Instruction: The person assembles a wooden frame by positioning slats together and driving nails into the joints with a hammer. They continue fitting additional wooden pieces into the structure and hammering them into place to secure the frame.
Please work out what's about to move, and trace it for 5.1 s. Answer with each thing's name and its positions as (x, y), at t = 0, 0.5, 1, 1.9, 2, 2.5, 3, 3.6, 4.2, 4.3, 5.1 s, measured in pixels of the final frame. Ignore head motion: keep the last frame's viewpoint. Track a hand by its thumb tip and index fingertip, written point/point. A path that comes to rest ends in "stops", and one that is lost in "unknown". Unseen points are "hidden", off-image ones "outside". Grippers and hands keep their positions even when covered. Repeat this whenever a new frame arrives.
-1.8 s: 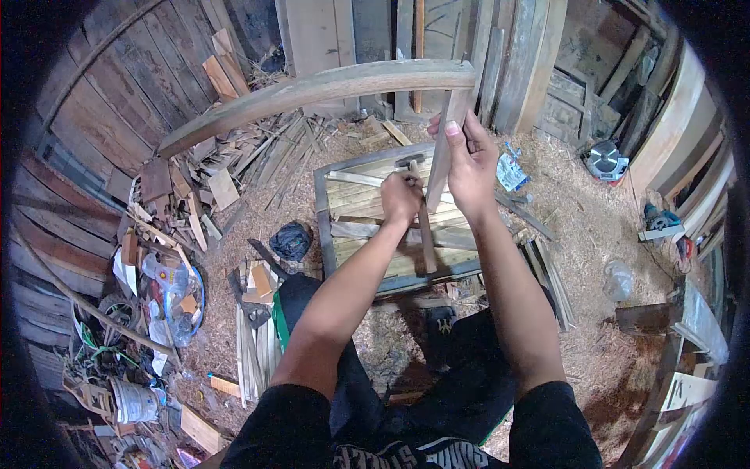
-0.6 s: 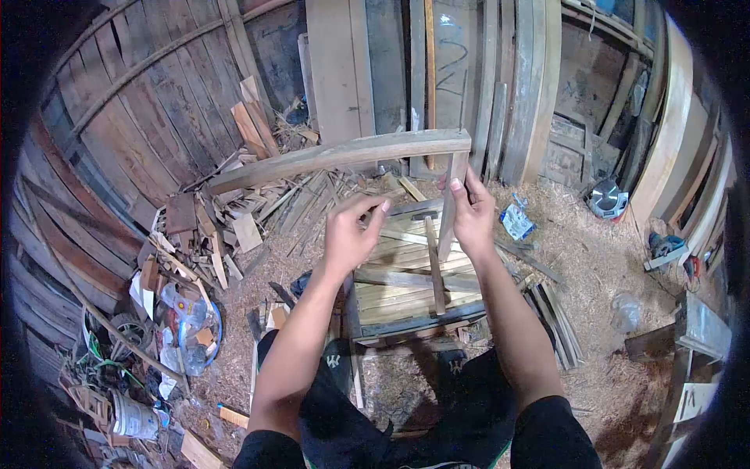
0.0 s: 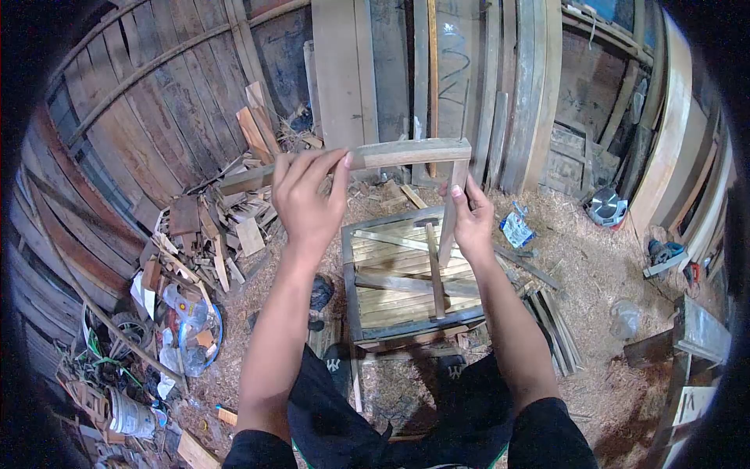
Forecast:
L-shaped wooden frame piece: (377, 155) (396, 153) (403, 164) (409, 158) (408, 157) (406, 159) (405, 158) (406, 157) (406, 162) (406, 161) (412, 149)
hammer with wooden handle: (435, 266) (435, 266) (435, 266) (435, 266) (435, 266) (435, 266) (435, 266) (435, 266) (432, 255) (431, 253) (475, 278)
left hand: (340, 159)/(337, 150) (376, 165)/(373, 140) (391, 169)/(377, 150) (385, 172)/(375, 149) (387, 172)/(377, 148) (386, 177)/(378, 148) (391, 174)/(380, 149) (393, 171)/(383, 150) (388, 176)/(383, 149) (388, 175)/(383, 147) (393, 168)/(412, 137)
right hand: (451, 187)/(455, 169) (454, 189)/(458, 169) (455, 199)/(454, 179) (460, 144)/(461, 150) (460, 144)/(465, 153) (465, 148)/(458, 149) (466, 145)/(463, 148) (454, 256)/(453, 253) (429, 268)/(440, 273) (429, 268)/(439, 272) (484, 297)/(481, 289)

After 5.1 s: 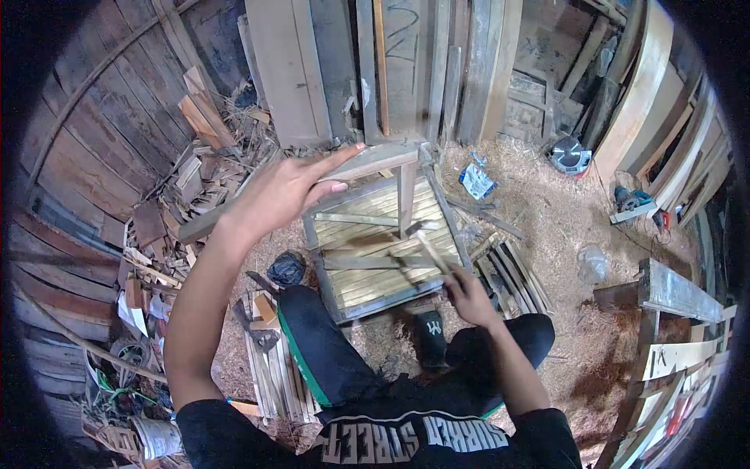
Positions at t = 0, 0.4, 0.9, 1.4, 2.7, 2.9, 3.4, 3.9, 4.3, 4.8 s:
hammer with wooden handle: (436, 258) (488, 197) (459, 187) (465, 192) (465, 165) (474, 189) (459, 158) (466, 148) (472, 147) (429, 143)
left hand: (341, 189)/(357, 149) (349, 189)/(364, 153) (350, 183)/(358, 153) (347, 182)/(356, 152) (351, 178)/(357, 152) (351, 177)/(356, 151) (346, 176)/(355, 147) (347, 178)/(355, 147) (343, 173)/(354, 144) (340, 174)/(351, 146)
right hand: (445, 278)/(443, 268) (498, 211)/(495, 197) (497, 188)/(478, 151) (493, 190)/(479, 155) (493, 183)/(486, 152) (493, 189)/(486, 160) (490, 182)/(482, 156) (491, 169)/(487, 143) (446, 165)/(445, 158) (408, 167)/(408, 163)

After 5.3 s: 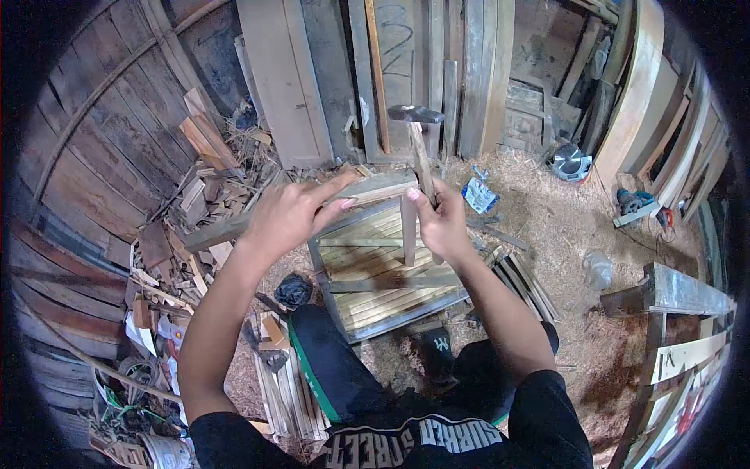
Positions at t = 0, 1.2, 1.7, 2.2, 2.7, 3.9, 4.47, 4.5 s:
L-shaped wooden frame piece: (363, 191) (371, 195) (370, 194) (373, 193) (377, 196) (381, 203) stops
hammer with wooden handle: (423, 171) (451, 172) (466, 139) (451, 183) (490, 106) (459, 183) (450, 193) (447, 195)
left hand: (345, 207)/(352, 176) (363, 205)/(356, 180) (358, 205)/(350, 184) (365, 202)/(357, 180) (364, 207)/(357, 186) (371, 217)/(364, 192) stops
right hand: (409, 189)/(409, 189) (505, 214)/(465, 171) (508, 193)/(474, 136) (513, 216)/(462, 176) (532, 184)/(491, 124) (524, 225)/(473, 180) (426, 224)/(434, 197) (421, 224)/(428, 198)

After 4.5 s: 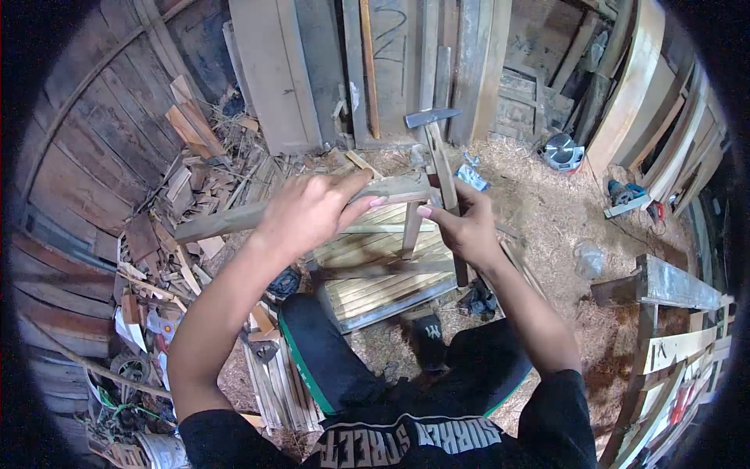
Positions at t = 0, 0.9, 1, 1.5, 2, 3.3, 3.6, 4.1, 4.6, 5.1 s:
hammer with wooden handle: (445, 179) (439, 175) (437, 176) (431, 177) (434, 181) (475, 176) (477, 176) (513, 143) (527, 114) (478, 168)
left hand: (370, 204)/(364, 175) (380, 195)/(373, 167) (391, 194)/(385, 164) (399, 200)/(393, 176) (390, 208)/(391, 182) (398, 203)/(399, 176) (401, 206)/(398, 180) (401, 206)/(398, 182) (399, 202)/(396, 181) (405, 207)/(398, 188)
right hand: (418, 209)/(425, 183) (417, 201)/(418, 189) (416, 202)/(417, 190) (412, 205)/(412, 190) (412, 208)/(412, 192) (537, 223)/(492, 169) (544, 217)/(498, 173) (543, 211)/(506, 152) (551, 185)/(537, 122) (544, 215)/(496, 158)

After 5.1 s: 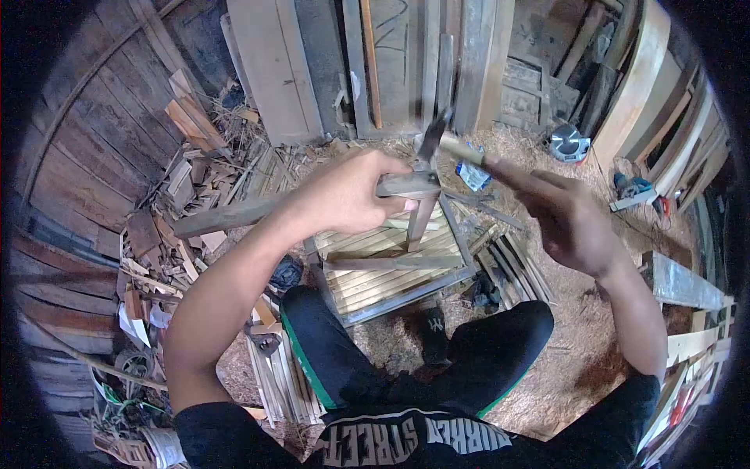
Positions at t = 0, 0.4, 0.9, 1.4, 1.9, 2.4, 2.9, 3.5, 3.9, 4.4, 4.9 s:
L-shaped wooden frame piece: (389, 185) (378, 177) (379, 178) (373, 177) (376, 185) (377, 192) (374, 193) (378, 195) (375, 186) stops
hammer with wooden handle: (483, 161) (526, 138) (499, 196) (492, 197) (488, 184) (493, 172) (480, 191) (482, 249) (486, 190) (483, 170) (472, 190)
left hand: (405, 201)/(399, 181) (396, 195)/(394, 173) (394, 194)/(392, 167) (391, 191)/(391, 166) (393, 211)/(395, 186) (391, 210)/(396, 181) (394, 211)/(397, 182) (390, 213)/(394, 184) (388, 208)/(391, 180) (389, 215)/(391, 191) (386, 207)/(394, 183)
right hand: (552, 212)/(503, 151) (555, 200)/(530, 138) (528, 207)/(498, 174) (521, 214)/(498, 195) (520, 203)/(492, 192) (530, 203)/(521, 190) (524, 214)/(506, 211) (517, 243)/(509, 235) (520, 209)/(486, 188) (507, 209)/(526, 181) (506, 207)/(481, 197)

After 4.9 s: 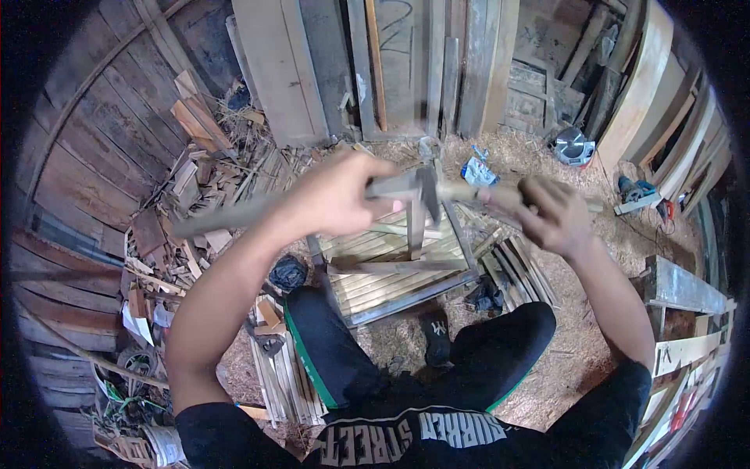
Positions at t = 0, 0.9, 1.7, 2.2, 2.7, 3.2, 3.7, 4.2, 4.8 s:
L-shaped wooden frame piece: (379, 188) (379, 193) (381, 180) (380, 180) (296, 197) (403, 185) (398, 195) (406, 191) (406, 185)
hammer with wooden handle: (476, 195) (500, 158) (447, 185) (449, 189) (454, 191) (469, 189) (491, 213) (489, 201) (485, 201)
left hand: (390, 211)/(398, 187) (396, 214)/(394, 186) (400, 197)/(390, 168) (402, 192)/(403, 163) (413, 174)/(408, 164) (427, 197)/(429, 169) (412, 210)/(400, 174) (410, 207)/(392, 180) (408, 205)/(380, 176)
right hand: (509, 212)/(484, 202) (509, 184)/(495, 149) (416, 200)/(421, 184) (417, 200)/(424, 184) (417, 203)/(425, 186) (459, 206)/(447, 194) (503, 223)/(502, 207) (513, 210)/(512, 193) (512, 211)/(513, 193)

